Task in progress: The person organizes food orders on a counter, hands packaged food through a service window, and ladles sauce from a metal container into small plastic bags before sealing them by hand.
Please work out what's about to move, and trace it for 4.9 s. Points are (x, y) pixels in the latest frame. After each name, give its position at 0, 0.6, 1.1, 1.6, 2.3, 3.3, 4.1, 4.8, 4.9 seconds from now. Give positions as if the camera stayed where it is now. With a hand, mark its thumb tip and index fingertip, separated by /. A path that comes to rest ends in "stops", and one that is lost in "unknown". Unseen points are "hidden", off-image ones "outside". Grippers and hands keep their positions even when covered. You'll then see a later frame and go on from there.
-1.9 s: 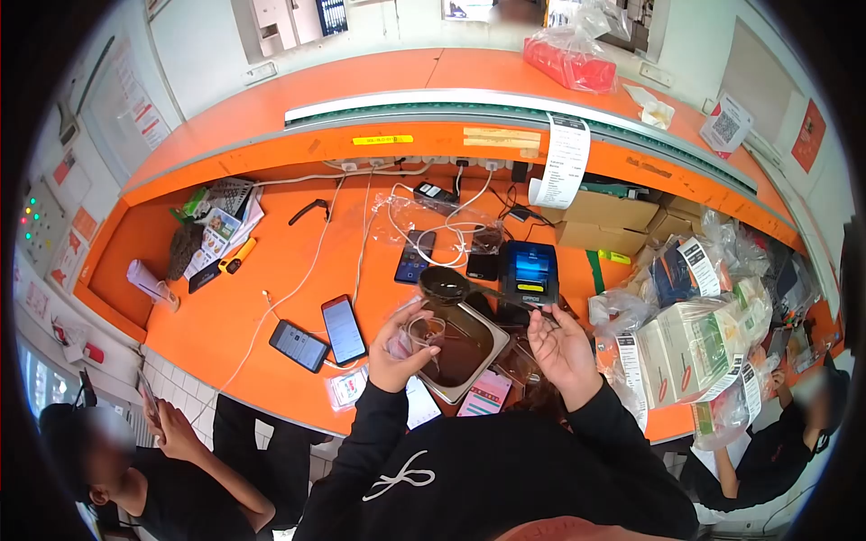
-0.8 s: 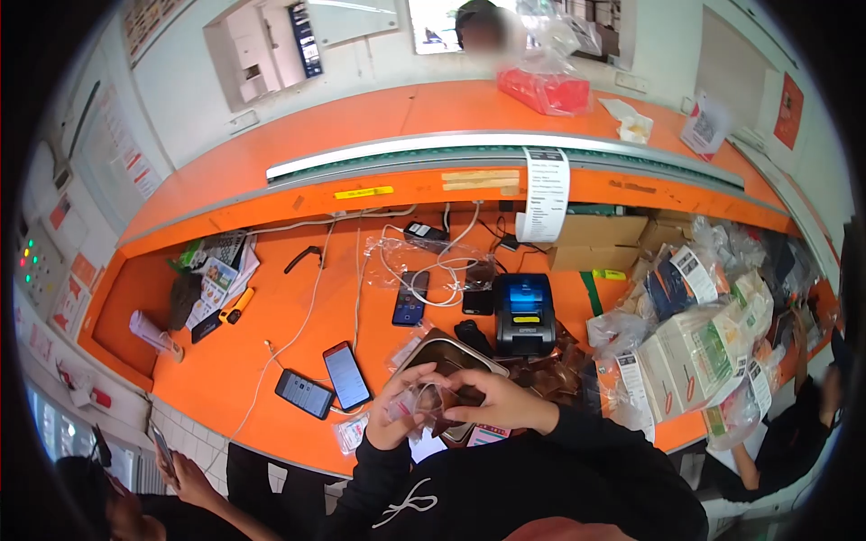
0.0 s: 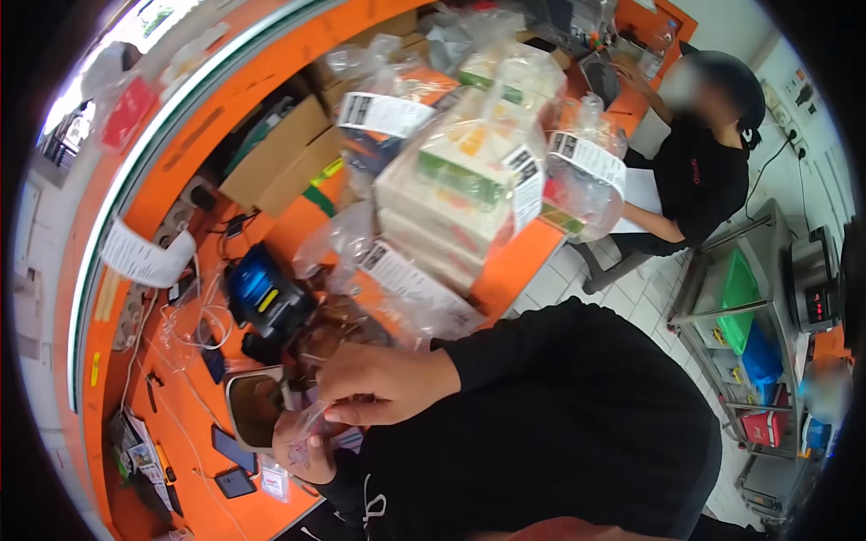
small clear bag of brown sauce: (319, 414) (505, 295) (490, 337) (461, 367) (404, 352) (405, 316) (393, 316) (322, 372) (304, 386)
bunch of empty small zip bags: (296, 452) (471, 345) (473, 391) (451, 408) (382, 383) (368, 351) (354, 353) (294, 420) (291, 435)
left hand: (312, 437)/(303, 420) (492, 317)/(474, 323) (487, 355)/(477, 360) (463, 372)/(456, 372) (415, 353)/(407, 347) (396, 329)/(387, 325) (391, 324)/(375, 328) (315, 393)/(307, 404) (308, 408)/(302, 421)
right hand: (338, 421)/(333, 413) (520, 283)/(519, 279) (499, 323)/(497, 322) (464, 357)/(463, 355) (426, 349)/(430, 340) (435, 299)/(433, 292) (417, 301)/(416, 296) (356, 256)/(335, 226) (354, 246)/(335, 212)

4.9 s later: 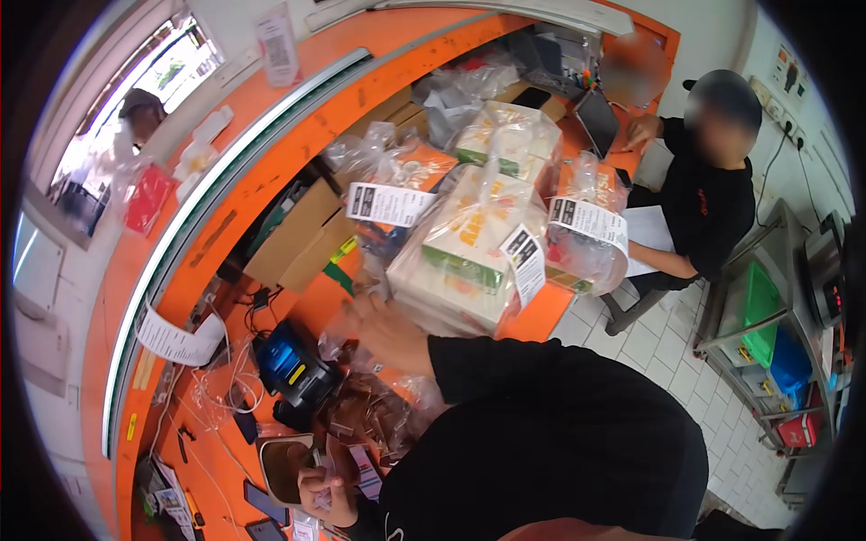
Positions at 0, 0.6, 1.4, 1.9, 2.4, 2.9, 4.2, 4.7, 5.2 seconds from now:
small clear bag of brown sauce: (333, 457) (317, 509) (314, 510) (321, 516) (326, 520) (329, 524) (320, 521) (310, 503) (315, 499)
bunch of empty small zip bags: (322, 498) (304, 539) (296, 540) outside outside outside outside (293, 529) (291, 523)
bagged order with brown paper package: (345, 338) (368, 292) (292, 372) (346, 424) (358, 487) (367, 511) (284, 305) (247, 299) (247, 299)
bagged orange and blue box with cup: (395, 193) (395, 193) (395, 193) (395, 193) (395, 193) (395, 193) (395, 193) (395, 193) (342, 281)
left hand: (336, 476)/(331, 486) (317, 520)/(311, 527) (312, 523)/(303, 528) (316, 531)/(308, 534) (320, 536)/(310, 537) (322, 539)/outside (314, 531)/(309, 536) (306, 511)/(300, 516) (306, 509)/(300, 514)
right hand: (371, 332)/(352, 302) (364, 270)/(362, 268) (314, 256)/(315, 275) (359, 295)/(372, 282) (466, 437)/(472, 388) (549, 516)/(522, 452) (251, 280)/(256, 274) (315, 316)/(300, 272) (338, 286)/(327, 274)

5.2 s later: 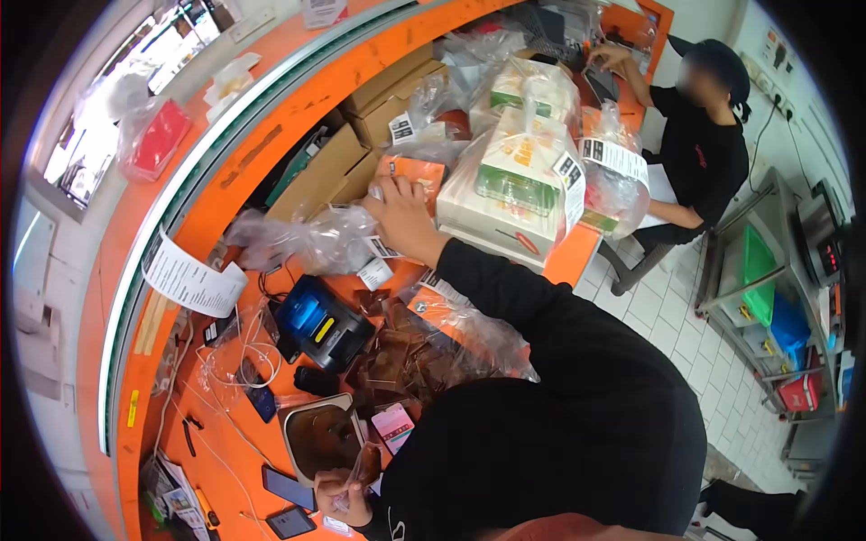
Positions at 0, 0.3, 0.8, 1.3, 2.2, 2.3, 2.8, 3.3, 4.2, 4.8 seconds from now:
small clear bag of brown sauce: (365, 465) (373, 461) (364, 478) (368, 488) (365, 452) (371, 449) (362, 460) (360, 492) (404, 483) (512, 357)
bunch of empty small zip bags: (340, 500) (341, 497) (345, 509) (349, 519) (332, 468) (332, 470) (329, 486) (340, 518) (379, 515) (485, 397)
bagged orange and blue box with cup: (392, 206) (379, 238) stops
curled white order receipt: (375, 273) (375, 273) (375, 273) (356, 295) (367, 409) (362, 401) (313, 368) (208, 198) (236, 187) (236, 187)
left hand: (358, 478)/(348, 487) (359, 475)/(349, 483) (360, 485)/(351, 492) (363, 497)/(354, 500) (355, 449)/(344, 450) (352, 450)/(341, 450) (343, 467)/(336, 467) (352, 500)/(345, 502) (385, 493)/(377, 494) (503, 376)/(479, 386)
right hand: (380, 219)/(368, 206) (377, 216)/(369, 198) (376, 210)/(374, 174) (348, 294)/(333, 293) (334, 426)/(296, 435) (334, 420)/(291, 425) (264, 316)/(249, 314) (188, 171)/(165, 163) (391, 353)/(353, 336) (772, 240)/(774, 258)

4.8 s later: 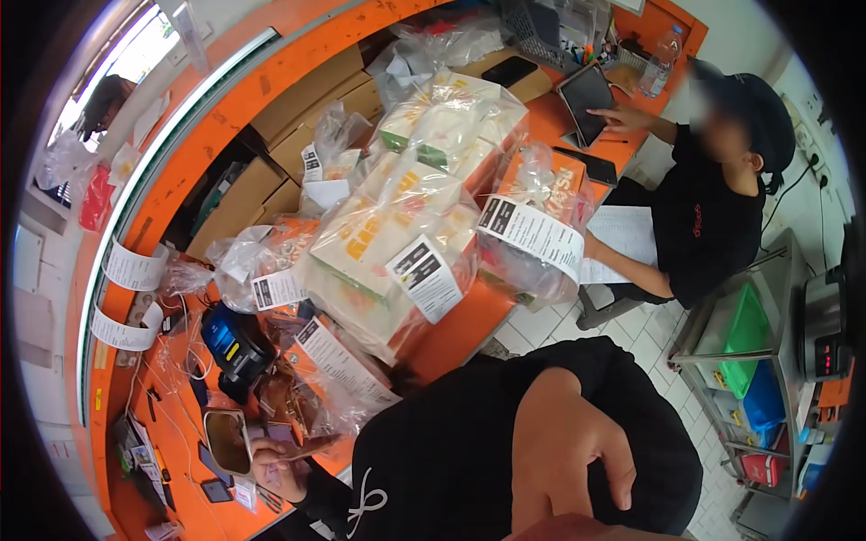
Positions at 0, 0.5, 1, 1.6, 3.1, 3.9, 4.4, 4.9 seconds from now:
small clear bag of brown sauce: (311, 446) (344, 418) (353, 410) (358, 404) (284, 478) (265, 436) (269, 424) (267, 424)
bunch of empty small zip bags: (271, 473) (296, 446) (304, 441) (311, 436) (262, 502) (239, 463) hidden hidden
large bag of stacked white-green boxes: (386, 257) (386, 257) (386, 257) (386, 257) (373, 311) (361, 272) stops
left hand: (282, 466)/(280, 459) (312, 436)/(308, 433) (323, 424)/(317, 424) (329, 422)/(321, 421) (265, 489)/(270, 488) (247, 449)/(251, 450) (249, 436)/(254, 439) (251, 435)/(254, 437)

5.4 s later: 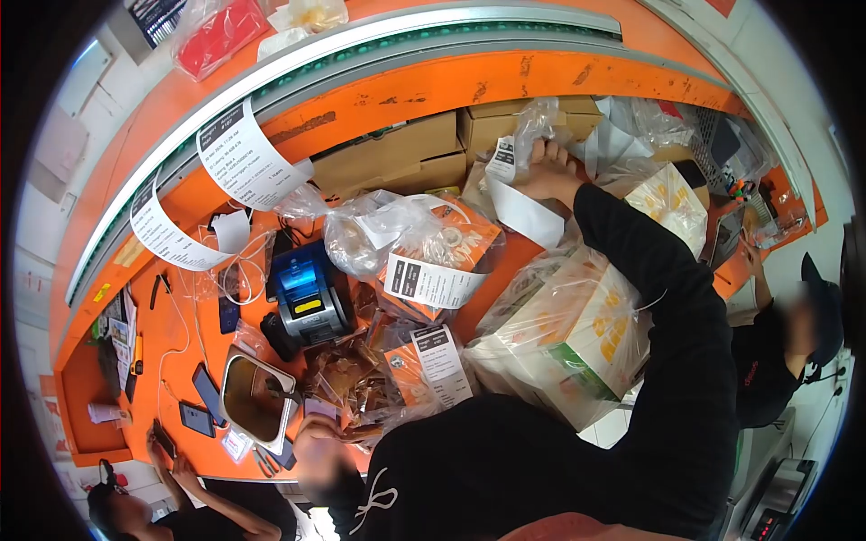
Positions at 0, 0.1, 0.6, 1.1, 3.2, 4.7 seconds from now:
small clear bag of brown sauce: (360, 434) (362, 432) hidden hidden hidden (382, 502)
small bagged white box with receipt: (521, 187) (522, 186) (539, 188) (550, 282) hidden hidden
left hand: (340, 442)/(333, 438) (341, 441)/(334, 438) (339, 451)/(332, 445) (332, 475)/(326, 467) unknown
right hand: (508, 187)/(539, 140) (503, 171)/(532, 136) (555, 125)/(548, 112) (592, 84)/(532, 86) unknown

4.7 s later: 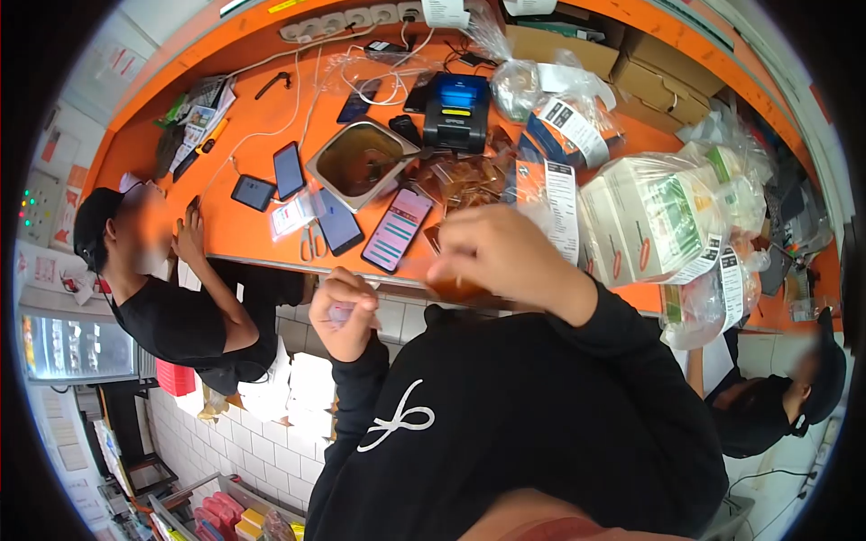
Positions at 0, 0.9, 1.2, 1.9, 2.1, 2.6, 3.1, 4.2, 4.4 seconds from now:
small clear bag of brown sauce: (457, 284) (442, 186) (442, 186) (442, 186) (442, 186) (442, 186) (442, 186) hidden hidden
bunch of empty small zip bags: (340, 314) (333, 294) (318, 268) (312, 264) (310, 255) (334, 269) (376, 353) (266, 207) (269, 200)
bagged orange and blue box: (547, 203) (590, 174) (672, 115) (643, 114) (634, 111) (634, 111) (634, 111) hidden hidden
sealed dark sauce packet: hidden (560, 271) (560, 271) (560, 271) (560, 271) (560, 271) (537, 244) hidden hidden
left hand: (372, 298)/(361, 302) (354, 278)/(349, 286) (337, 250)/(333, 257) (327, 245)/(324, 251) (324, 243)/(312, 238) (335, 263)/(304, 228) (364, 340)/(361, 328) (278, 208)/(276, 193) (281, 199)/(276, 188)
right hand: (440, 265)/(458, 257) (646, 119)/(648, 112) (732, 48)/(723, 41) (659, 89)/(659, 87) (618, 77)/(621, 61) (529, 212)/(526, 177) (544, 238)/(544, 229) (286, 195)/(285, 178) (278, 191)/(284, 167)

